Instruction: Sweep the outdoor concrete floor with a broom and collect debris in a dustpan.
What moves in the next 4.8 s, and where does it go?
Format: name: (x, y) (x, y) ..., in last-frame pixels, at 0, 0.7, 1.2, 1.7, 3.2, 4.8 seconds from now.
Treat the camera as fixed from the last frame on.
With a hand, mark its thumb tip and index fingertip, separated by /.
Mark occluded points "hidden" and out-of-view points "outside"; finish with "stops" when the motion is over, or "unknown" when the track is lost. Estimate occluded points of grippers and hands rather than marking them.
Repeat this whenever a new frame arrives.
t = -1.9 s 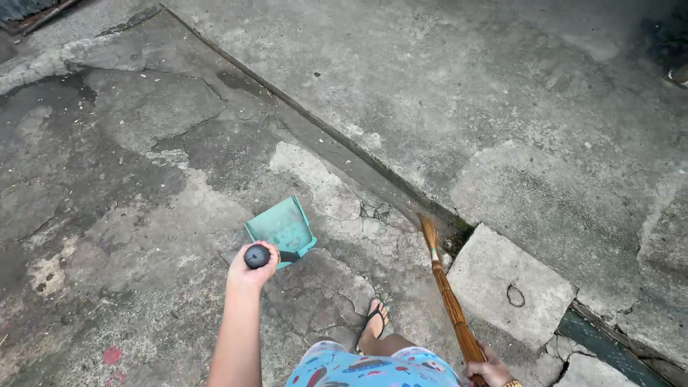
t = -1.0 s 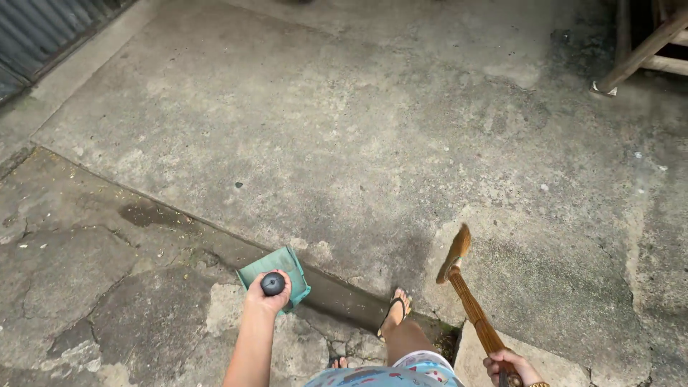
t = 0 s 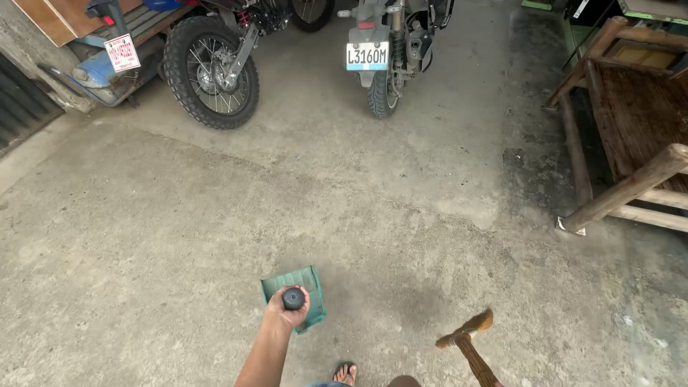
teal long-handled dustpan: (296, 290) (315, 148) (290, 111) (291, 63) hidden (275, 58)
brown soft grass broom: (441, 352) (382, 193) (358, 126) (339, 68) (324, 59) (313, 49)
left hand: (287, 287)/(290, 286) (313, 172)/(314, 174) (294, 125)/(295, 126) (294, 78)/(295, 81) unknown

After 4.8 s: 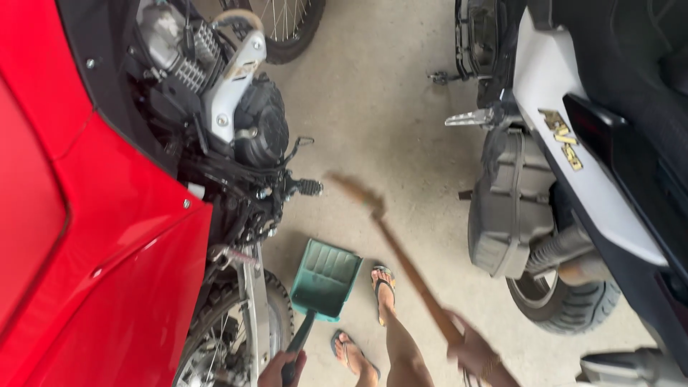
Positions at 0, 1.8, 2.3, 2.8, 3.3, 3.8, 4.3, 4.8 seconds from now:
teal long-handled dustpan: (325, 283) hidden hidden (306, 329) (332, 311) (341, 303) (350, 301) (354, 278)
brown soft grass broom: (400, 253) (353, 240) (287, 223) (325, 264) (361, 211) (413, 234) (403, 294) (457, 230)
right hand: (448, 355)/(444, 313) (434, 281)/(405, 253) (319, 261)/(316, 243) (370, 266)/(359, 264) (399, 260)/(388, 231) (489, 283)/(461, 242) (486, 354)/(460, 305) (471, 304)/(469, 280)

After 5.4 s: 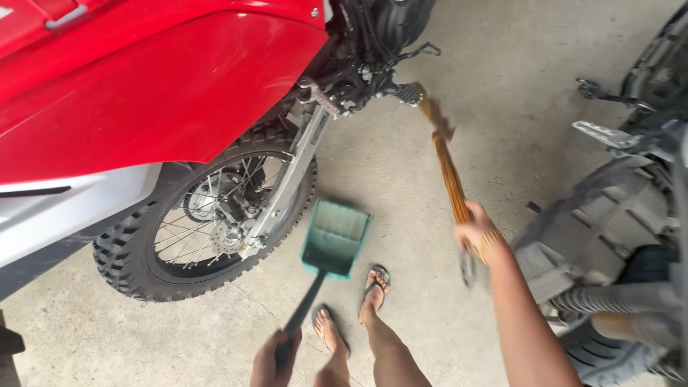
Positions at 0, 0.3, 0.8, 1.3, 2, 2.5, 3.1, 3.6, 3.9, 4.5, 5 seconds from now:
teal long-handled dustpan: (335, 241) (313, 246) (278, 255) (253, 248) (273, 252) (262, 244) (242, 264) (241, 250) (241, 248) (250, 258) (278, 255)
brown soft grass broom: (448, 170) (376, 153) (361, 224) (323, 220) (358, 226) (379, 249) (301, 286) (373, 172) (297, 250) (363, 222) (376, 285)
right hand: (455, 240)/(465, 205) (385, 204)/(388, 175) (426, 285)/(406, 254) (324, 284)/(334, 260) (367, 299)/(373, 265) (417, 336)/(418, 288) (349, 350)/(340, 311) (360, 235)/(375, 207) (324, 320)/(323, 286) (351, 291)/(367, 263) (407, 377)/(411, 335)

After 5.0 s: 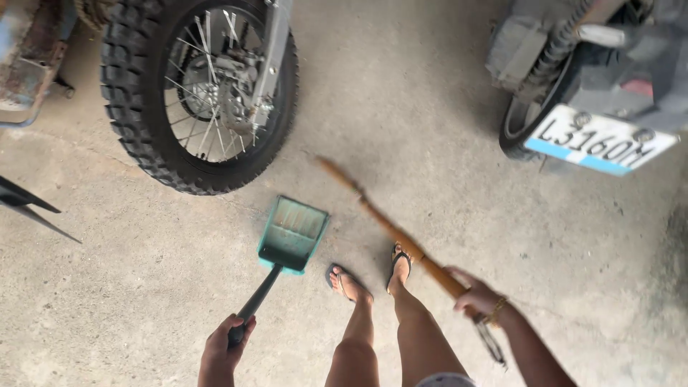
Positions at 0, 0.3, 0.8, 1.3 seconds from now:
teal long-handled dustpan: (292, 236) (333, 229) (365, 222) (437, 200)
brown soft grass broom: (398, 233) (476, 214) (469, 269) (553, 243)
left hand: (240, 319)/(242, 320) (275, 301)/(275, 299) (309, 282)/(305, 285) (369, 238)/(367, 238)
right hand: (455, 307)/(446, 270) (460, 272)/(473, 251) (524, 371)/(518, 324) (520, 292)/(532, 283)

